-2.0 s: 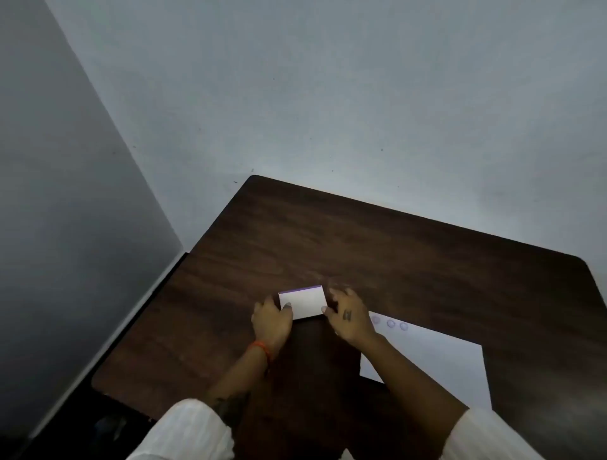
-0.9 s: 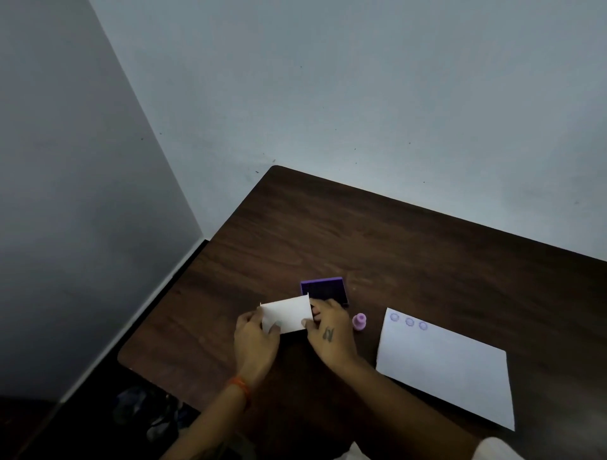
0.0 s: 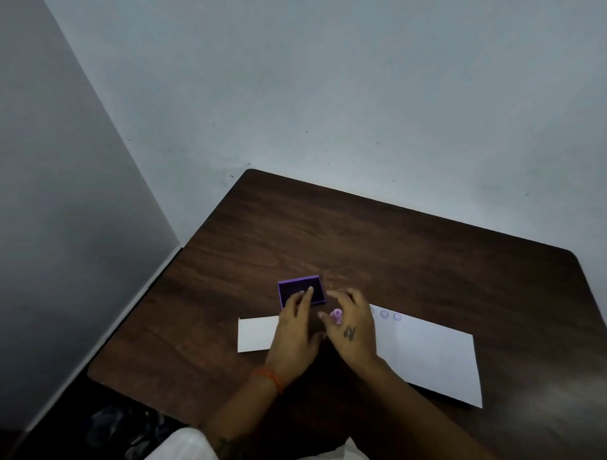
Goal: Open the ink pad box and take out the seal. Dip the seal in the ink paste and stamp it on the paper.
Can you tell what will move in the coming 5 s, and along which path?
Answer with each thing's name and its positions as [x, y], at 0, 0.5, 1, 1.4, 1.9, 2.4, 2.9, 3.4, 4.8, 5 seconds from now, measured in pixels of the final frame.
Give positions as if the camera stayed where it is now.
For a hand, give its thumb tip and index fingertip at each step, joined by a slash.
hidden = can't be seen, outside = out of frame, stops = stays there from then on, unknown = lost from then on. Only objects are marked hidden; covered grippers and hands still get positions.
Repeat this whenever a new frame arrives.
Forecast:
small pink seal stamp: [337, 315] [338, 318] [341, 317] [344, 315] [348, 313] [358, 309] [362, 308] [363, 302] [293, 299] [293, 301]
left hand: [321, 330]/[310, 285] [331, 321]/[334, 312] [340, 323]/[339, 310] [345, 321]/[346, 310] [346, 320]/[345, 309] [343, 322]/[339, 308] [337, 335]/[339, 322] [298, 310]/[291, 289] [297, 308]/[284, 278] [298, 308]/[285, 279]
right hand: [322, 308]/[328, 289] [333, 317]/[332, 317] [342, 307]/[341, 309] [344, 307]/[343, 305] [344, 309]/[344, 303] [359, 309]/[352, 300] [364, 315]/[357, 303] [364, 309]/[359, 295] [293, 294]/[288, 286] [295, 295]/[287, 285]

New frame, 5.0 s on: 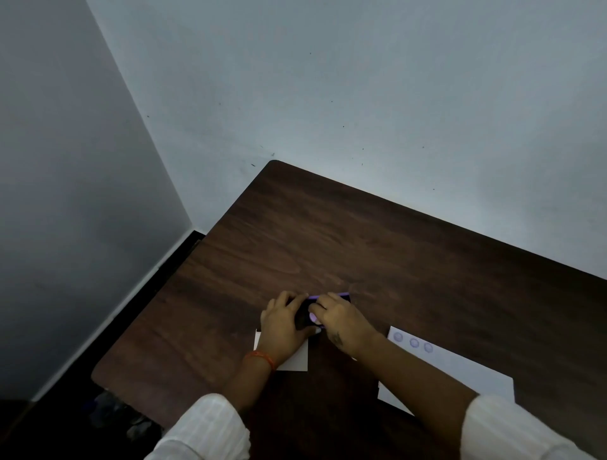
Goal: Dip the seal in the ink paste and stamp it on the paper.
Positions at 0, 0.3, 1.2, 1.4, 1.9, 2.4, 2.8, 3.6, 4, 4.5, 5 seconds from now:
small pink seal stamp: [315, 317] [320, 308] [316, 307] [326, 302] [324, 314] [329, 304] [326, 305] [333, 317] [339, 312] stops
right hand: [317, 311]/[308, 297] [323, 306]/[318, 300] [317, 303]/[314, 297] [332, 301]/[328, 300] [328, 307]/[323, 301] [334, 300]/[329, 296] [331, 300]/[324, 291] [335, 314]/[329, 305] [341, 306]/[336, 308] stops

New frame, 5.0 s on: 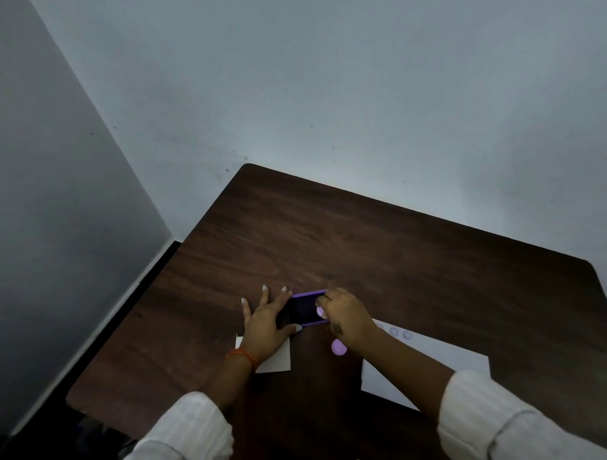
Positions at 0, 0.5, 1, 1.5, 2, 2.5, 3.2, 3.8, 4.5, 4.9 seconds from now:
small pink seal stamp: [322, 311] [379, 306] [460, 348] [455, 345] [427, 341] [416, 341] [415, 341] [419, 339] [449, 373] [441, 377]
left hand: [298, 320]/[289, 283] [300, 318]/[288, 280] [370, 338]/[363, 296] [403, 365]/[393, 311] [401, 367]/[390, 312] [402, 365]/[390, 312] [403, 365]/[390, 312] [405, 367]/[392, 313] [361, 361]/[350, 315] [345, 355]/[341, 333]
right hand: [321, 306]/[318, 300] [379, 309]/[373, 298] [461, 354]/[446, 342] [446, 337]/[454, 341] [423, 334]/[424, 333] [411, 341]/[416, 331] [412, 344]/[413, 330] [415, 340]/[418, 331] [450, 373]/[439, 366] [443, 379]/[431, 370]

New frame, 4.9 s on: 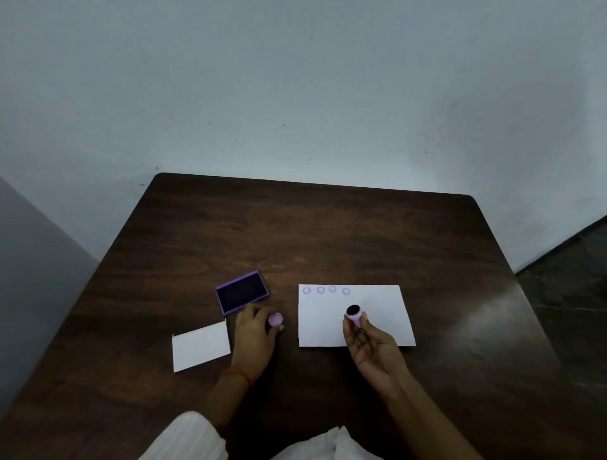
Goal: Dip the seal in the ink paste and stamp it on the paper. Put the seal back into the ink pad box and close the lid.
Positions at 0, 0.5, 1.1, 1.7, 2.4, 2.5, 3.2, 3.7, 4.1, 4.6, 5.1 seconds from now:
white ink pad lid: [201, 346] [201, 346] [201, 346] [201, 346] [201, 346] [201, 346] [201, 346] [201, 346] [201, 346] [202, 347] [212, 334]
small pink seal stamp: [355, 315] [320, 304] [303, 302] [302, 299] [300, 301] [298, 302] [297, 298] [285, 306] stops
round pink stamp cap: [275, 320] [288, 308] [291, 304] [290, 302] [288, 304] [287, 304] [285, 301] [279, 310] [280, 313] stops
left hand: [280, 325]/[274, 307] [293, 311]/[291, 296] [297, 309]/[294, 291] [297, 304]/[296, 292] [295, 306]/[292, 295] [293, 305]/[290, 294] [290, 302]/[288, 290] [277, 323]/[268, 296] [261, 318]/[250, 293] [191, 339]/[157, 335] [202, 333]/[177, 328]
right hand: [356, 316]/[346, 312] [316, 301]/[316, 294] [291, 299]/[293, 295] [296, 297]/[297, 292] [294, 300]/[296, 293] [295, 296]/[295, 296] [286, 300]/[289, 294] [279, 313]/[281, 311] [259, 303]/[269, 288] [215, 341]/[226, 315] [227, 333]/[232, 306]

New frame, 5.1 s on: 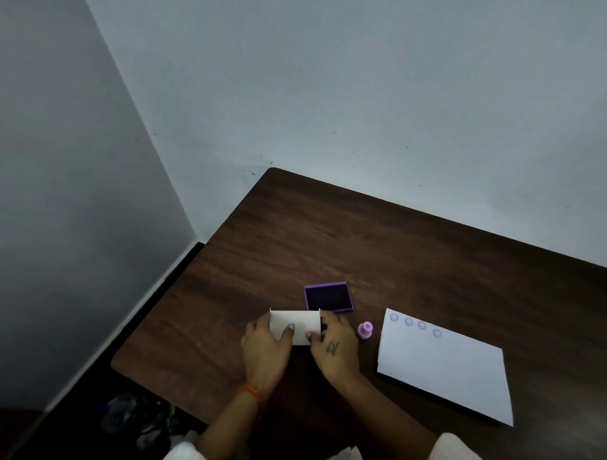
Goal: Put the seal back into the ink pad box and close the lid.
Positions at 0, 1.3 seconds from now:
white ink pad lid: [295, 326] [330, 303]
left hand: [291, 324]/[267, 311] [319, 309]/[308, 292]
right hand: [310, 331]/[318, 307] [342, 301]/[353, 286]

